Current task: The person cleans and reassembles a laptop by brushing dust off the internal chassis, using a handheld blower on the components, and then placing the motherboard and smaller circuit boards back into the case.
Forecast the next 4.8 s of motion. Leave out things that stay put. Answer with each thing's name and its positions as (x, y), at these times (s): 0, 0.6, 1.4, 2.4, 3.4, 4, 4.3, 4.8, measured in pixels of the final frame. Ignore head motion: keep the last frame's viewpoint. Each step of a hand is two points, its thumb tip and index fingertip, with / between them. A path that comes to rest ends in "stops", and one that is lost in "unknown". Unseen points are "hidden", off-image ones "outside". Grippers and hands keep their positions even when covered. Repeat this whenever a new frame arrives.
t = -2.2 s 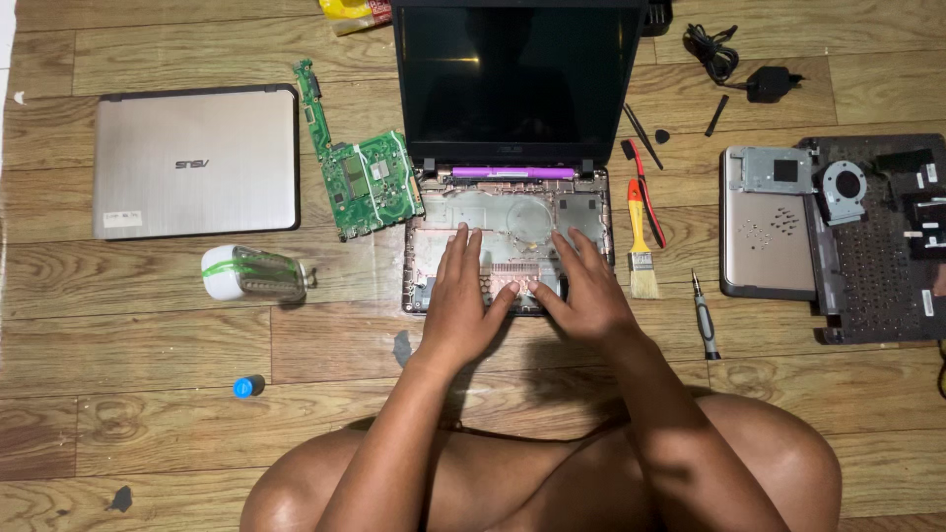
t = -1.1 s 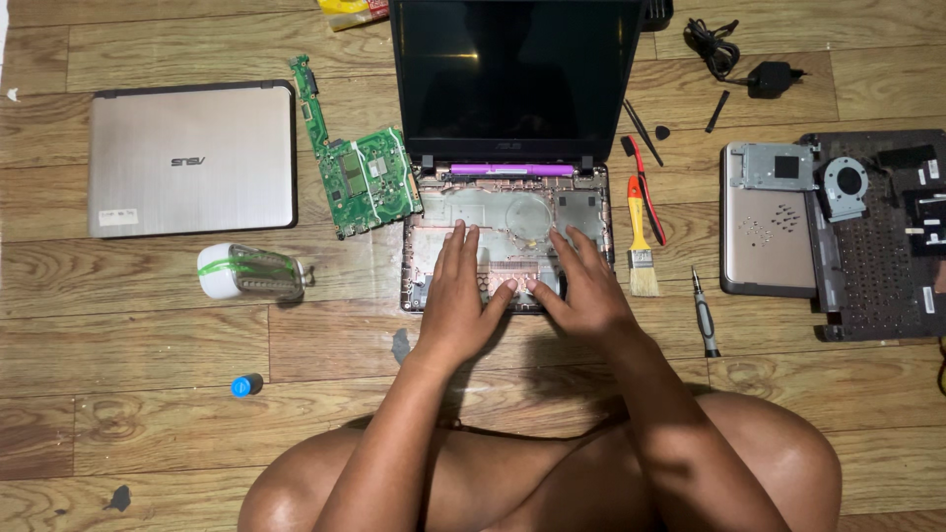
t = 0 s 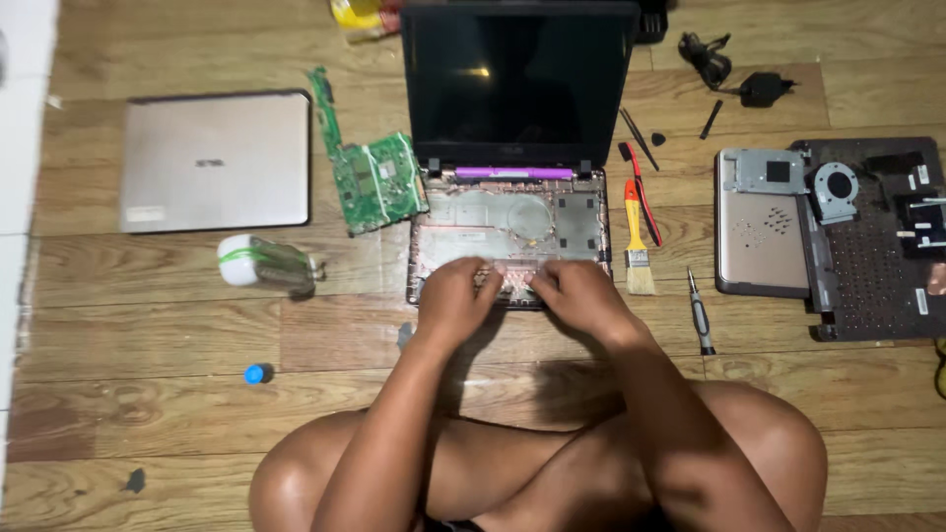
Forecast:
yellow paintbrush with orange-tipped handle: (636, 236) (636, 236) (623, 245) (543, 129) (445, 150) (489, 225) (483, 234) (488, 237)
green laptop motherboard: (374, 180) (374, 180) (374, 180) (374, 180) (374, 180) (374, 180) (374, 180) (345, 202)
left hand: (499, 275)/(484, 269) (484, 301)/(459, 260) (507, 332)/(489, 294) (516, 334)/(499, 290) (511, 331)/(491, 286) (457, 269)/(444, 264) (374, 245)/(385, 257) (367, 247)/(369, 252)
right hand: (533, 282)/(541, 280) (567, 282)/(576, 250) (610, 259)/(634, 256) (534, 145)/(536, 136) (446, 168)/(447, 159) (489, 228)/(510, 241) (483, 236)/(503, 244) (484, 241)/(506, 244)

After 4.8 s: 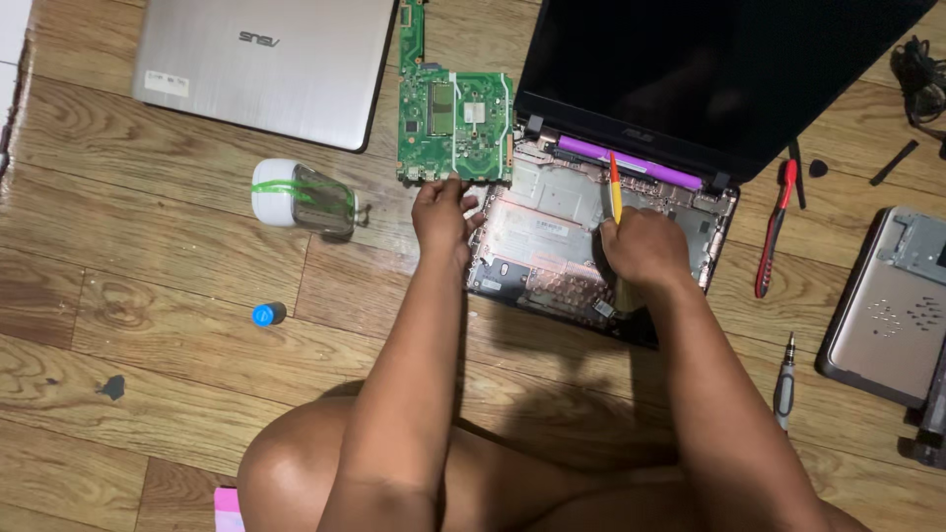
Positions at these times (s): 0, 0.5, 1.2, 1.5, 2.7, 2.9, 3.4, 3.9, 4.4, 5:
yellow paintbrush with orange-tipped handle: (618, 226) (615, 226) (617, 229) (616, 229) (612, 232) (611, 232) (616, 233) (641, 221) (569, 167) (574, 193)
left hand: (455, 177)/(455, 184) (457, 176)/(451, 176) (460, 183)/(446, 169) (460, 182)/(446, 170) (464, 188)/(443, 174) (467, 194)/(451, 180) (454, 188)/(443, 175) (560, 343)/(539, 302) (567, 357)/(535, 302) (578, 361)/(542, 301)
right hand: (605, 221)/(625, 228) (607, 224)/(626, 230) (607, 226)/(626, 232) (605, 229)/(627, 231) (603, 233)/(624, 234) (604, 233)/(624, 234) (606, 233)/(628, 237) (626, 218)/(637, 224) (551, 170)/(563, 180) (555, 198)/(558, 191)

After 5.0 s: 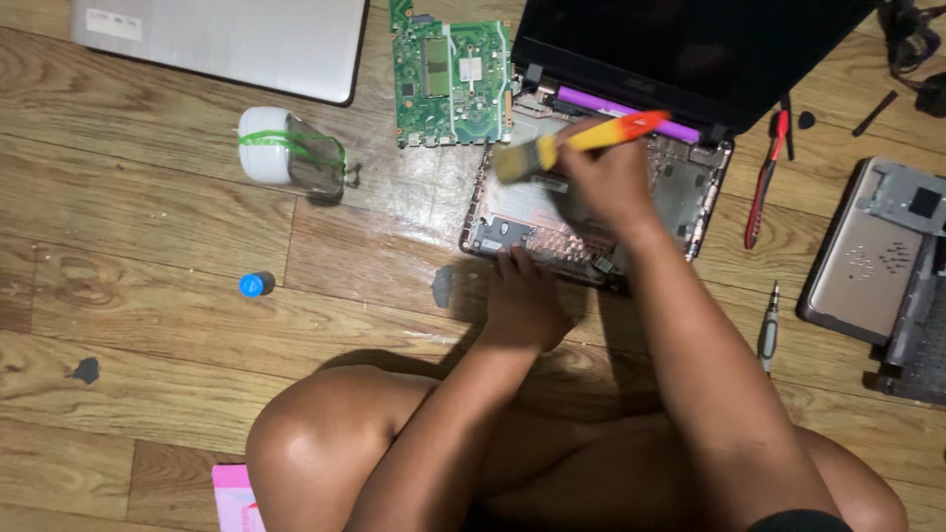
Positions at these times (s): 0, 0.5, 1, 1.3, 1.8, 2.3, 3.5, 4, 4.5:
yellow paintbrush with orange-tipped handle: (576, 143) (564, 128) (559, 160) (524, 154) (494, 215) (583, 188) (554, 172) (622, 191) (669, 179)
left hand: (575, 316)/(537, 258) (574, 320)/(543, 264) (576, 328)/(548, 263) (573, 327)/(545, 265) (579, 326)/(557, 261) (579, 329)/(549, 265) (577, 334)/(550, 264) (565, 290)/(550, 237) (570, 310)/(548, 242)
right hand: (557, 148)/(559, 141) (540, 136)/(543, 128) (540, 166)/(542, 160) (503, 165)/(503, 156) (478, 219)/(486, 214) (564, 205)/(578, 201) (540, 182)/(543, 181) (611, 200)/(618, 196) (652, 186)/(649, 179)

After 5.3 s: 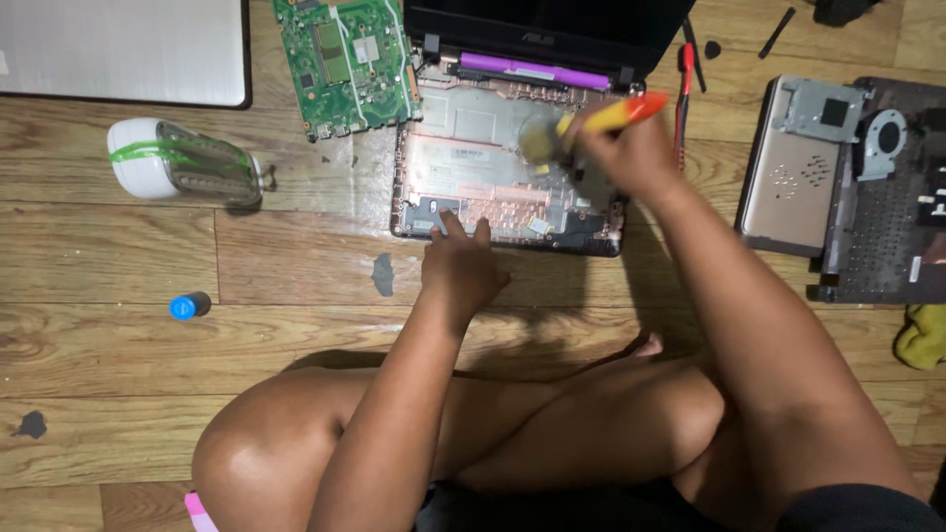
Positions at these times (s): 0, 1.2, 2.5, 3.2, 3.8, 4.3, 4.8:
yellow paintbrush with orange-tipped handle: (591, 124) (506, 121) (590, 186) (526, 241) (512, 217) (485, 210) (497, 199)
left hand: (509, 276)/(479, 217) (510, 276)/(483, 217) (508, 291)/(485, 229) (488, 300)/(474, 245) (478, 312)/(467, 270) (478, 310)/(467, 258) (484, 309)/(467, 261)
right hand: (580, 133)/(580, 124) (493, 125)/(493, 122) (594, 175)/(581, 179) (546, 246)/(520, 239) (529, 215)/(501, 212) (501, 199)/(471, 208) (505, 193)/(489, 201)

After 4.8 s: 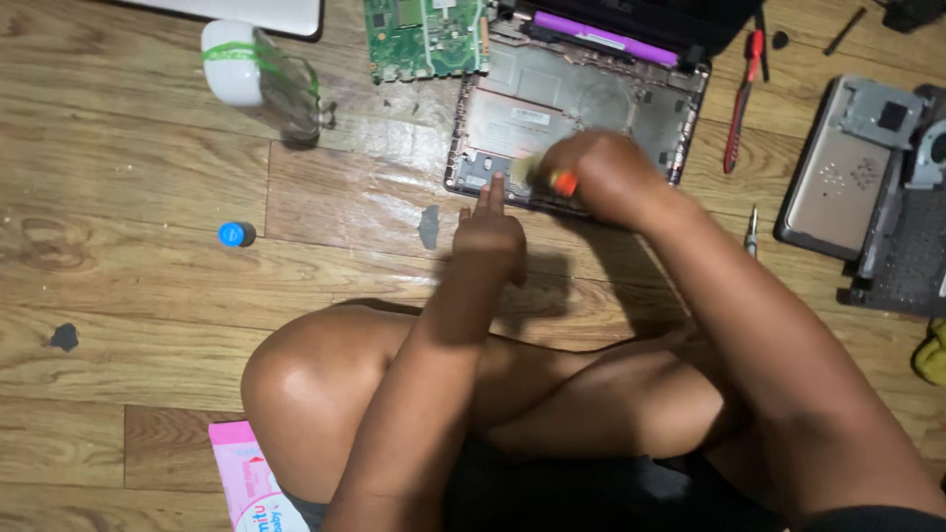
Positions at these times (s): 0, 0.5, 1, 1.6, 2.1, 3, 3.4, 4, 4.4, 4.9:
yellow paintbrush with orange-tipped handle: (545, 176) (621, 182) (670, 148) (645, 136) (627, 163) (694, 99) (652, 131) (656, 48) (630, 57) (642, 57)
left hand: (519, 288)/(504, 239) (522, 278)/(503, 222) (526, 275)/(500, 228) (534, 266)/(512, 202) (535, 258)/(514, 200) (533, 263)/(515, 203) (534, 265)/(514, 205) (531, 267)/(514, 205) (519, 253)/(513, 203) (514, 258)/(510, 208)
right hand: (554, 170)/(538, 177) (614, 196)/(613, 188) (665, 151)/(659, 133) (625, 139)/(623, 132) (639, 167)/(619, 166) (679, 103)/(680, 91) (646, 149)/(638, 128) (642, 68)/(648, 58) (618, 75)/(619, 63) (629, 56)/(630, 50)

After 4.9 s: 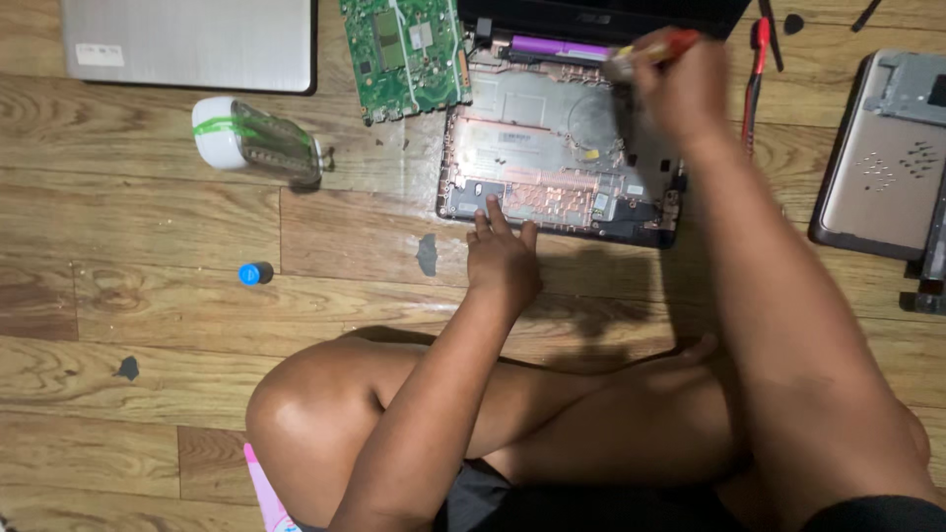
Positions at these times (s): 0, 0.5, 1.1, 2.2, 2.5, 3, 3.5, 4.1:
yellow paintbrush with orange-tipped handle: (647, 55) (562, 78) (505, 112) (546, 116) (506, 118) (745, 100) (712, 153) (707, 81)
left hand: (529, 270)/(526, 220) (527, 261)/(527, 220) (531, 252)/(529, 217) (531, 244)/(530, 218) (530, 252)/(520, 218) (546, 280)/(523, 226) stops
right hand: (633, 55)/(634, 49) (548, 84)/(550, 83) (492, 122)/(488, 120) (532, 117)/(535, 118) (493, 126)/(495, 115) (727, 111)/(727, 104) (688, 165)/(684, 163) (694, 83)/(695, 80)

